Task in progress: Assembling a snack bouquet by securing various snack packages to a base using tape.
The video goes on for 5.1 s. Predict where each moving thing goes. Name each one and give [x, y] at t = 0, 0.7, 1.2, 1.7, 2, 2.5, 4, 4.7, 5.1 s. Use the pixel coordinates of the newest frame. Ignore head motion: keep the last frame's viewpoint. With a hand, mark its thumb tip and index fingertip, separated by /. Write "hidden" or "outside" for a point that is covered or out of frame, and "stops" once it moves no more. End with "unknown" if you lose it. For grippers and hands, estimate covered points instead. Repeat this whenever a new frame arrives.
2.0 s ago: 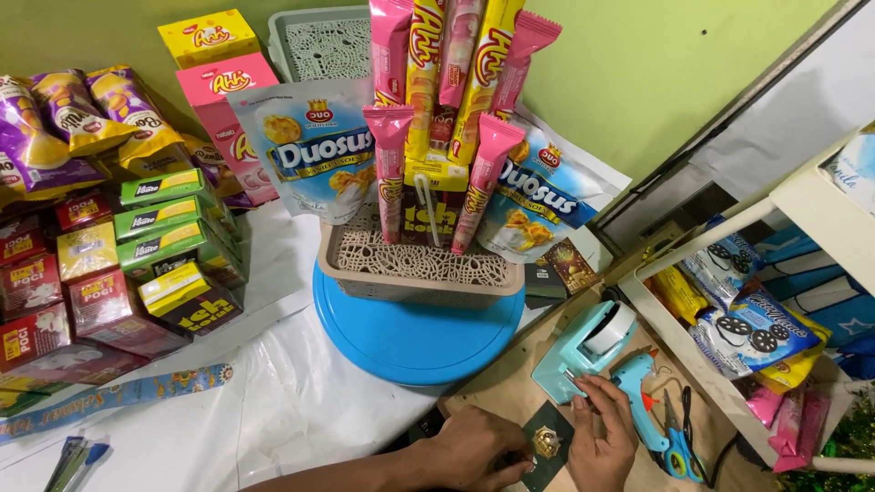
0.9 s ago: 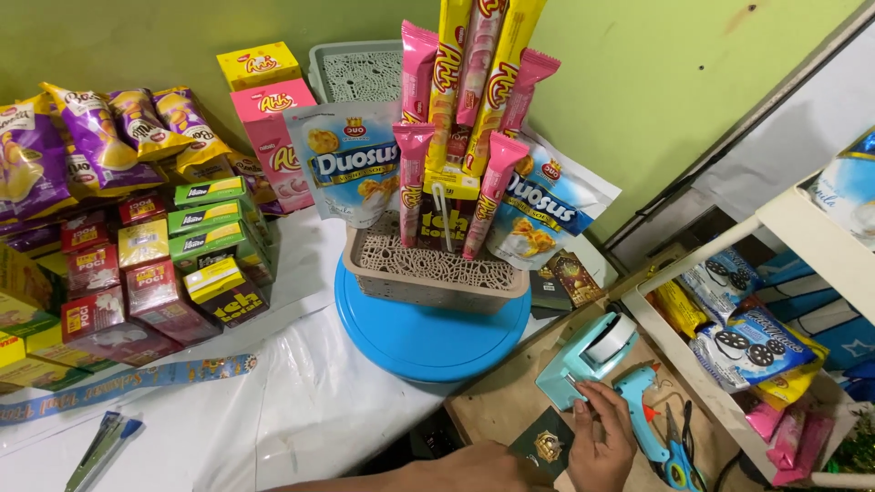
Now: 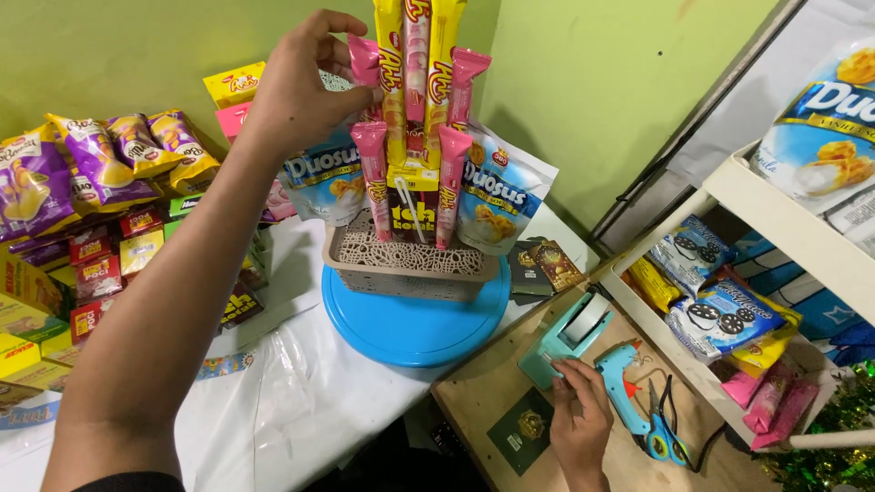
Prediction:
left hand: [378, 96]/[365, 37] [363, 105]/[360, 42] [367, 100]/[356, 94] [345, 108]/[335, 88] [400, 314]/[398, 309] [449, 387]/[447, 379] [449, 403]/[447, 395] [449, 404]/[449, 400] [453, 407]/[450, 403]

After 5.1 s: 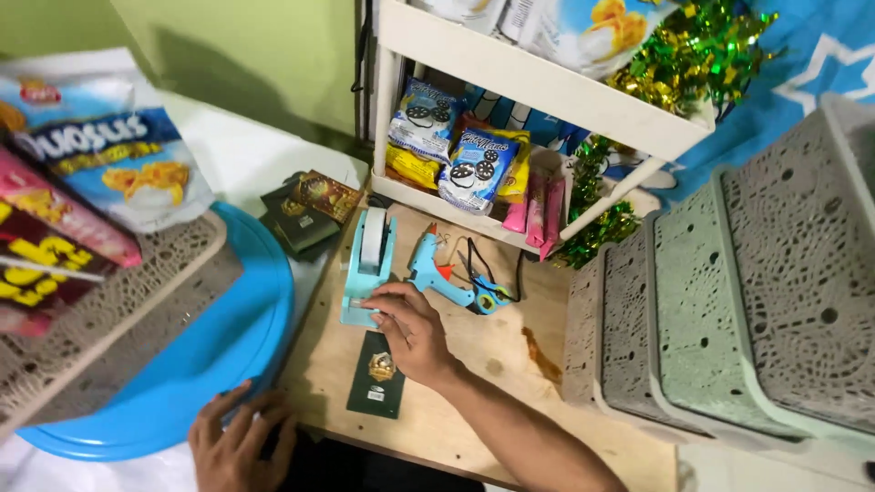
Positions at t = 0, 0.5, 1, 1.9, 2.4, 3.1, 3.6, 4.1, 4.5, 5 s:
left hand: [294, 413]/[289, 412] [290, 418]/[283, 415] [328, 393]/[318, 383] [347, 375]/[337, 370] [343, 380]/[334, 373] [337, 381]/[329, 378] [337, 387]/[327, 375] [324, 409]/[311, 396] [314, 420]/[291, 404] [500, 312]/[493, 290]
right hand: [380, 313]/[366, 301] [381, 312]/[366, 301] [381, 314]/[364, 304] [387, 308]/[371, 299] [384, 309]/[369, 301] [383, 310]/[370, 301] [380, 313]/[369, 302] [379, 315]/[365, 303] [382, 318]/[369, 302] [411, 289]/[398, 282]

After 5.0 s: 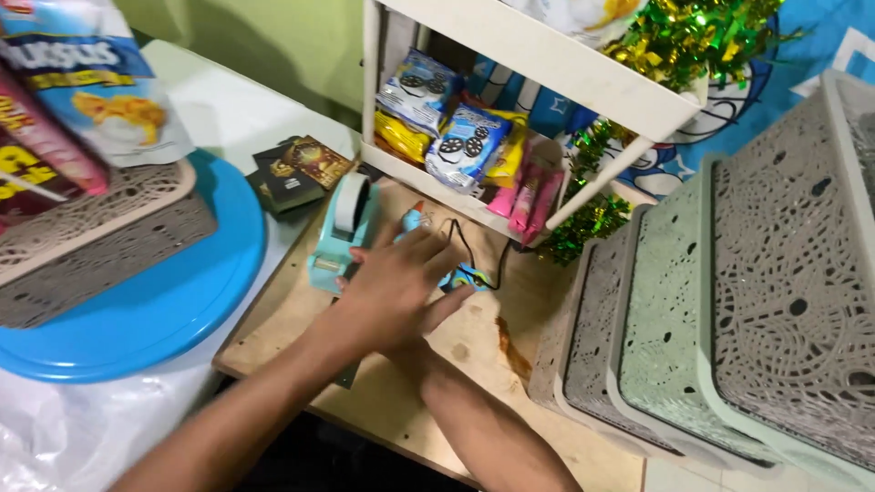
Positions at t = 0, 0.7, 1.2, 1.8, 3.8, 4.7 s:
pink wafer stick packet: [525, 200] [517, 208] [184, 250] outside [153, 188] [89, 222]
pink wafer stick packet: [543, 206] [533, 215] [194, 292] outside hidden outside
left hand: [461, 289]/[456, 265] [513, 220]/[520, 209] [121, 260]/[143, 249] outside outside outside
right hand: [383, 262]/[370, 253] [399, 265]/[404, 267] [333, 356]/[341, 354] [70, 345]/[63, 290] [120, 295]/[137, 216] [45, 317]/[61, 235]

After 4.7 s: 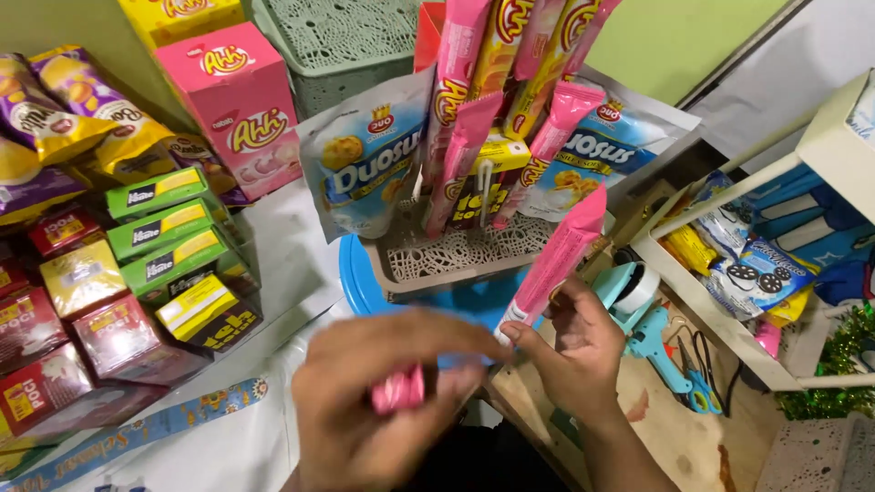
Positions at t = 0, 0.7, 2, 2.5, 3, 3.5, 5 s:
pink wafer stick packet: [554, 267] [428, 156] [433, 153] [432, 143] [433, 141] [434, 147] [425, 143]
pink wafer stick packet: [398, 391] [389, 239] [391, 233] [392, 230] [385, 233] [380, 231] hidden
left hand: [486, 362]/[483, 349] [415, 208]/[406, 187] [423, 202]/[413, 180] [422, 202]/[410, 183] [412, 206]/[403, 183] [406, 212]/[405, 188] [403, 216]/[402, 186]
right hand: [503, 326]/[537, 271] [430, 230]/[433, 219] [399, 281]/[414, 253] [417, 279]/[420, 259] [425, 278]/[414, 256] [427, 279]/[414, 252] [427, 255]/[450, 188]

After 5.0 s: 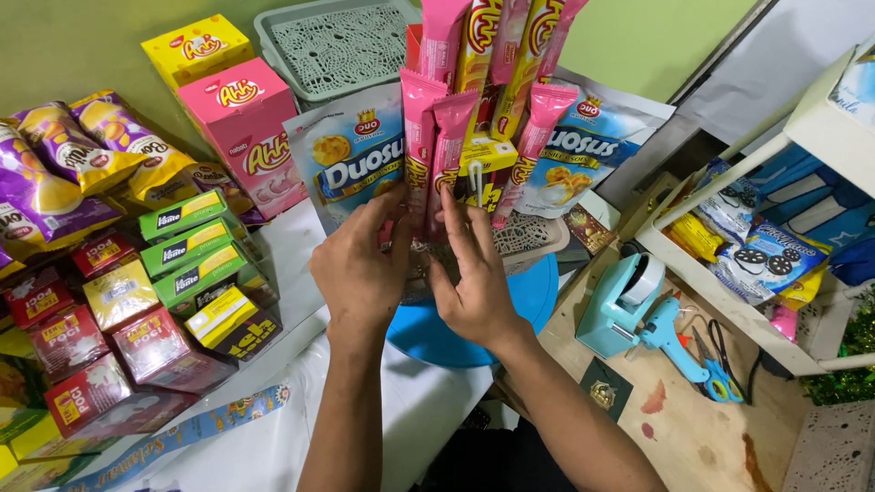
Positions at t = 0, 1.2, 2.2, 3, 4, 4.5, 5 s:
pink wafer stick packet: hidden [391, 237] [539, 304] [564, 151] [553, 143] stops
left hand: [403, 218]/[400, 190] [413, 213]/[410, 195] [500, 283]/[508, 253] [425, 216]/[413, 199] [430, 211]/[412, 187] stops
right hand: [428, 253]/[443, 188] [514, 326]/[515, 298] [574, 359]/[560, 319] [555, 159]/[592, 132] [544, 178]/[574, 145] [545, 183]/[571, 156] [541, 181]/[564, 160]

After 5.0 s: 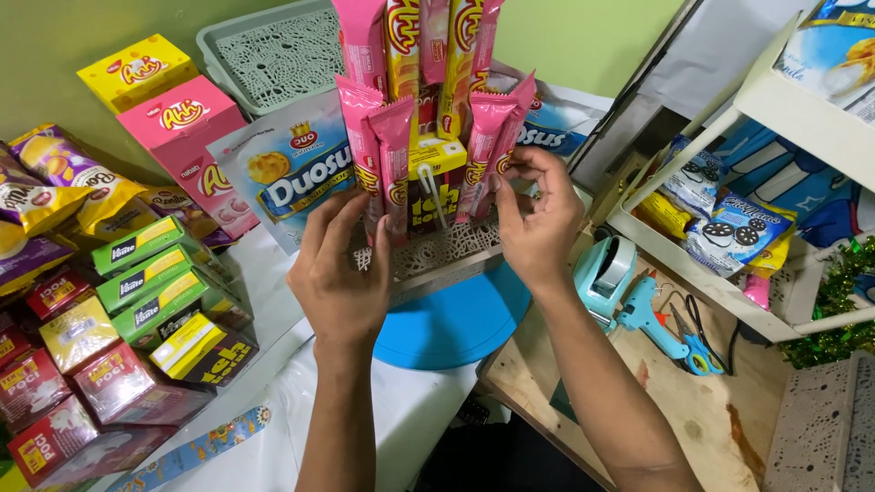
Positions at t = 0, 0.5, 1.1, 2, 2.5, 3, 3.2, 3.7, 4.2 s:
pink wafer stick packet: [362, 150] [360, 149] [360, 151] [359, 148] [358, 147] [360, 162] [381, 168] [379, 166] [367, 157]
pink wafer stick packet: [506, 141] [503, 129] [498, 126] [499, 133] [498, 130] [499, 124] [501, 115] stops
pink wafer stick packet: [394, 168] [394, 168] [394, 168] [394, 168] [394, 168] [396, 165] [413, 169] [414, 173] [398, 171]
left hand: [383, 216]/[367, 194] [384, 214]/[366, 194] [384, 213]/[368, 191] [391, 226]/[360, 198] [398, 235]/[359, 194] [403, 237]/[362, 196] [391, 223]/[363, 202] [376, 211]/[360, 200] [370, 214]/[358, 200]
right hand: [499, 175]/[518, 152] [480, 170]/[502, 160] [483, 170]/[509, 126] [472, 211]/[505, 157] [468, 213]/[503, 157] [470, 215]/[503, 154] [475, 208]/[503, 153] [420, 202]/[435, 173] [395, 194]/[415, 158]

